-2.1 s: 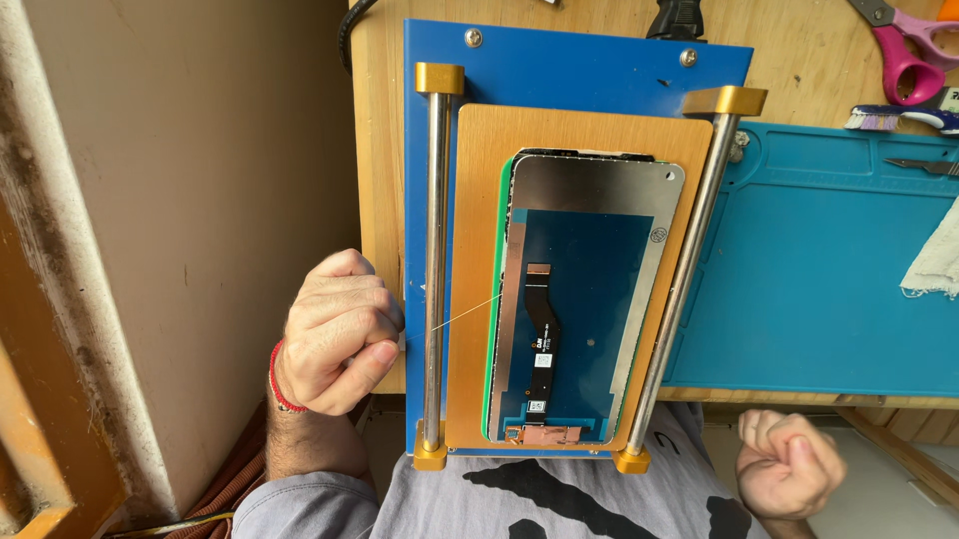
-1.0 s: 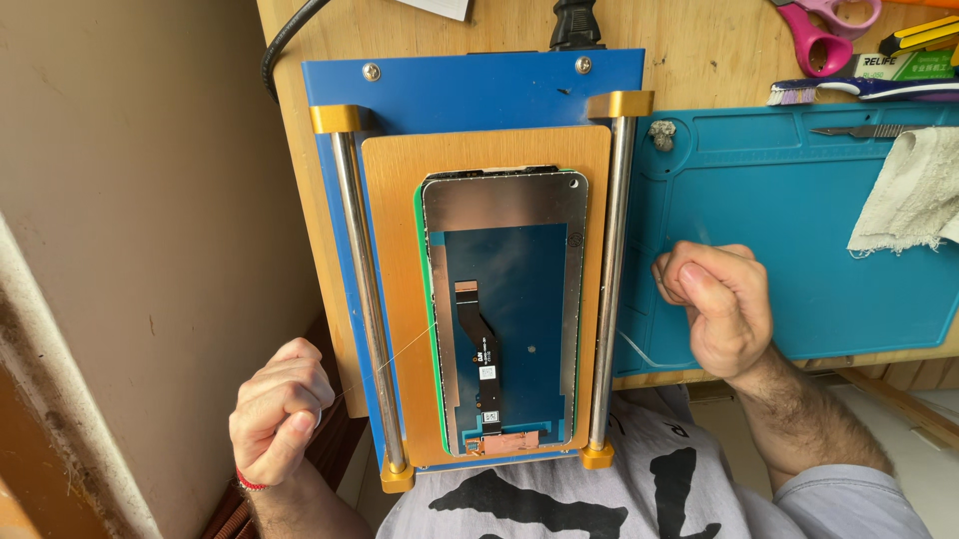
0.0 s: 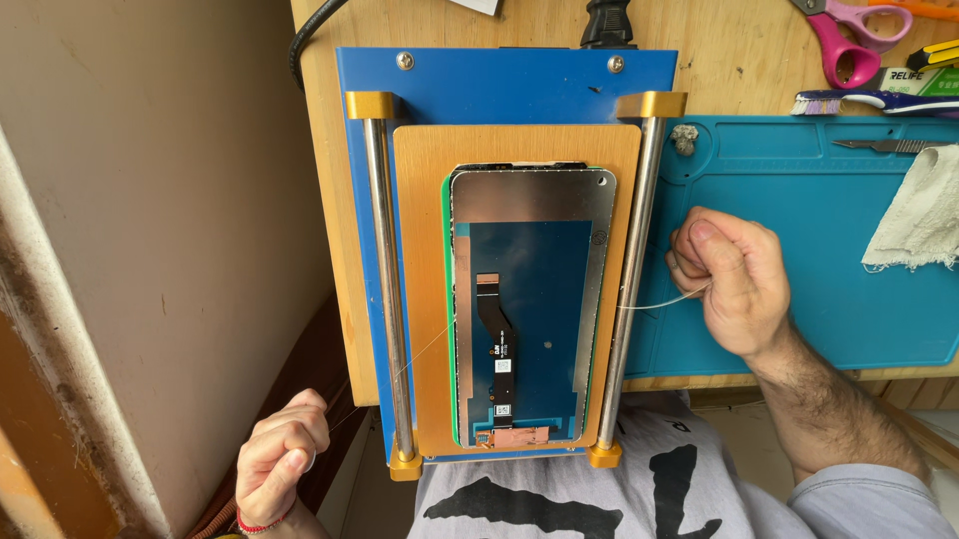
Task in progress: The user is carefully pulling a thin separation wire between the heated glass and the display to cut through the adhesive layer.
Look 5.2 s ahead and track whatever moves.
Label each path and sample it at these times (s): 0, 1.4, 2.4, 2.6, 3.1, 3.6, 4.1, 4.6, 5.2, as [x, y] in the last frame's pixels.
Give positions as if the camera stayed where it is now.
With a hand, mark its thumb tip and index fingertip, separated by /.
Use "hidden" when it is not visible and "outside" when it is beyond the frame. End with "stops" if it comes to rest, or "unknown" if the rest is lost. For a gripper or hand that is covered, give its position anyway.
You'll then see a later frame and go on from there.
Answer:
thin gold separation wire: [424, 349] [414, 361] [284, 290] [290, 296] [351, 316] [388, 310] [378, 305] [381, 295] [427, 298]
small white wire spool: hidden [253, 434] [229, 389] [229, 375] [247, 346] [248, 343] [250, 339] [271, 336] [297, 344]
left hand: [300, 454]/[298, 471] [233, 429]/[245, 447] [207, 387]/[223, 400] [207, 373]/[222, 384] [231, 341]/[238, 349] [276, 359]/[307, 361] [282, 354]/[235, 342] [265, 343]/[276, 304] [294, 359]/[348, 331]
right hand: [696, 224]/[715, 273] [721, 273]/[727, 322] [738, 360]/[736, 382] [743, 381]/[747, 400] [738, 422]/[742, 438] [718, 426]/[724, 446] [728, 420]/[735, 453] [731, 415]/[735, 446] [731, 423]/[731, 442]

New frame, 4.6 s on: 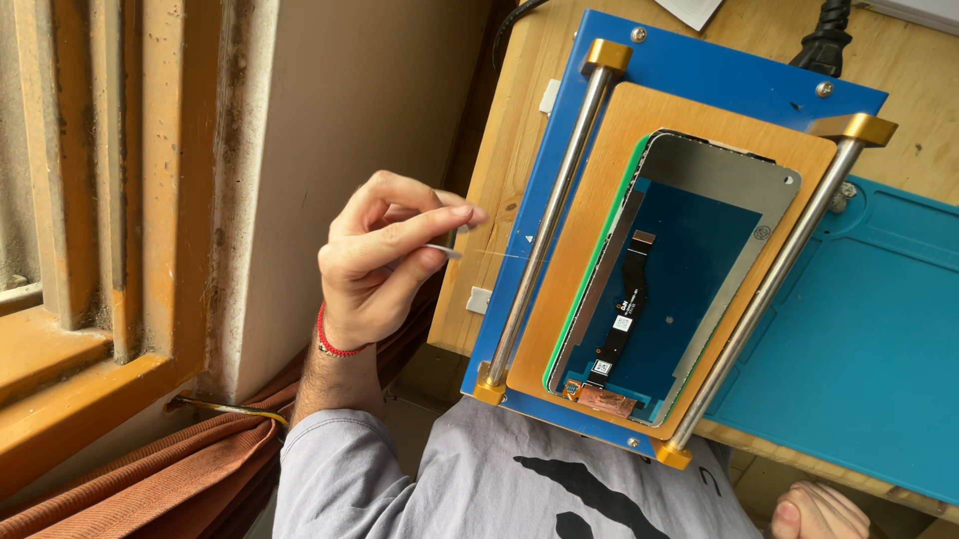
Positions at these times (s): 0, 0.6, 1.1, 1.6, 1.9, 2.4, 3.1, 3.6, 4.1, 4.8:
thin gold separation wire: [506, 255] [544, 272] [535, 284] [539, 295] [532, 305] [525, 311] [531, 313] [518, 323] [511, 327] [500, 328]
small white wire spool: [447, 240] [457, 257] [477, 273] hidden hidden hidden hidden hidden hidden hidden
left hand: [440, 243]/[460, 215] [452, 267]/[499, 262] [504, 294]/[493, 299] [500, 266]/[469, 289] [481, 284]/[453, 305] [428, 331]/[409, 351] [386, 379]/[371, 400] [354, 399]/[338, 418] [328, 421]/[322, 433] [326, 395]/[317, 412]
right hand: [795, 495]/[786, 531] [796, 502]/[783, 526] [791, 496]/[786, 520] [809, 503]/[796, 525] [867, 519]/outside [924, 462]/[902, 505] [890, 298]/[878, 355] [864, 247]/[863, 311] [863, 261]/[872, 321] [792, 359]/[775, 397]

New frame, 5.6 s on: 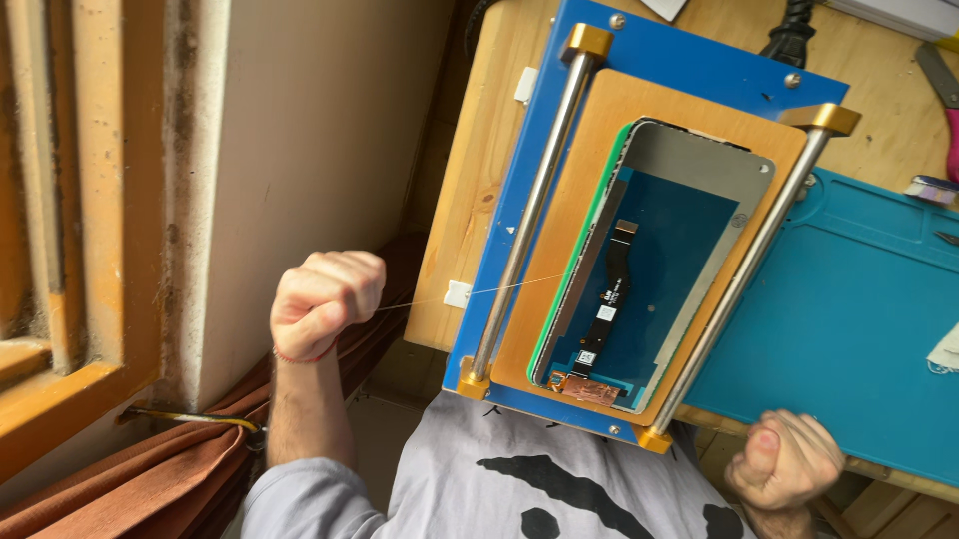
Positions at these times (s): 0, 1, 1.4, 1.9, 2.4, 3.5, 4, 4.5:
thin gold separation wire: [487, 290] [500, 259] [502, 261] [501, 262] [488, 264] [501, 258] [508, 267] [494, 265]
small white wire spool: hidden [376, 243] [379, 255] [407, 251] [411, 283] [450, 250] [438, 255] [427, 260]
left hand: [343, 310]/[336, 328] [406, 269]/[353, 221] [405, 274]/[366, 208] [416, 258]/[404, 210] [432, 288]/[412, 266] [434, 255]/[468, 250] [453, 255]/[448, 264] [456, 272]/[436, 258]
right hand: [777, 430]/[753, 454] [768, 450]/[773, 489] [763, 448]/[771, 488] [755, 449]/[766, 485] stops

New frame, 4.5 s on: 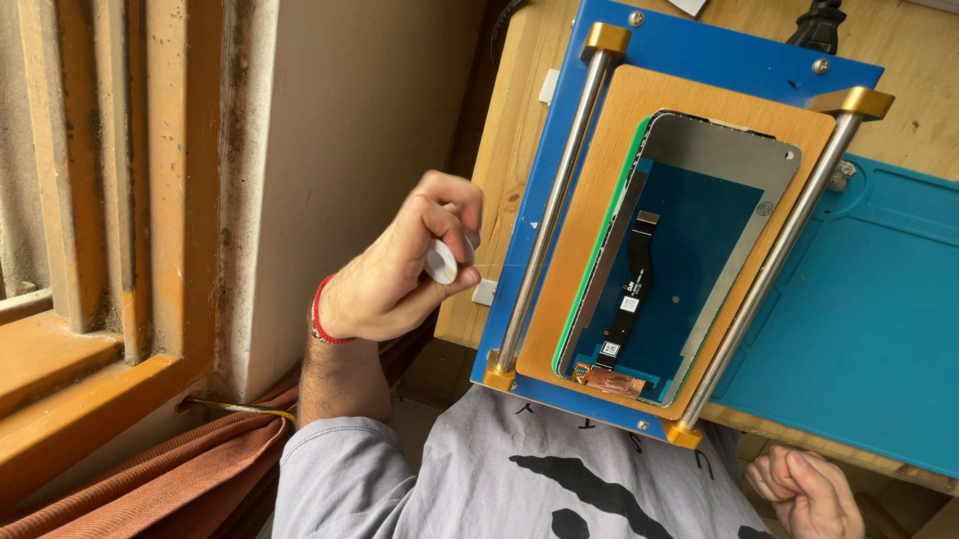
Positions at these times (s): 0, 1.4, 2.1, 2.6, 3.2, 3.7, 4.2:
thin gold separation wire: [517, 265] [518, 259] [519, 268] [534, 290] [538, 304] [529, 311] [528, 315]
small white wire spool: [448, 258] [443, 245] [443, 281] hidden hidden hidden hidden
left hand: [476, 269]/[456, 255] [455, 285]/[446, 250] [463, 292]/[454, 290] [473, 280]/[454, 317] [431, 325]/[422, 363] [389, 374]/[392, 395] [374, 388]/[381, 406]
right hand: [790, 453]/[803, 493] [790, 453]/[804, 492] [789, 452]/[801, 492] [835, 458]/[836, 502] [849, 420]/[859, 472] [823, 340]/[841, 392] [806, 299]/[804, 351]

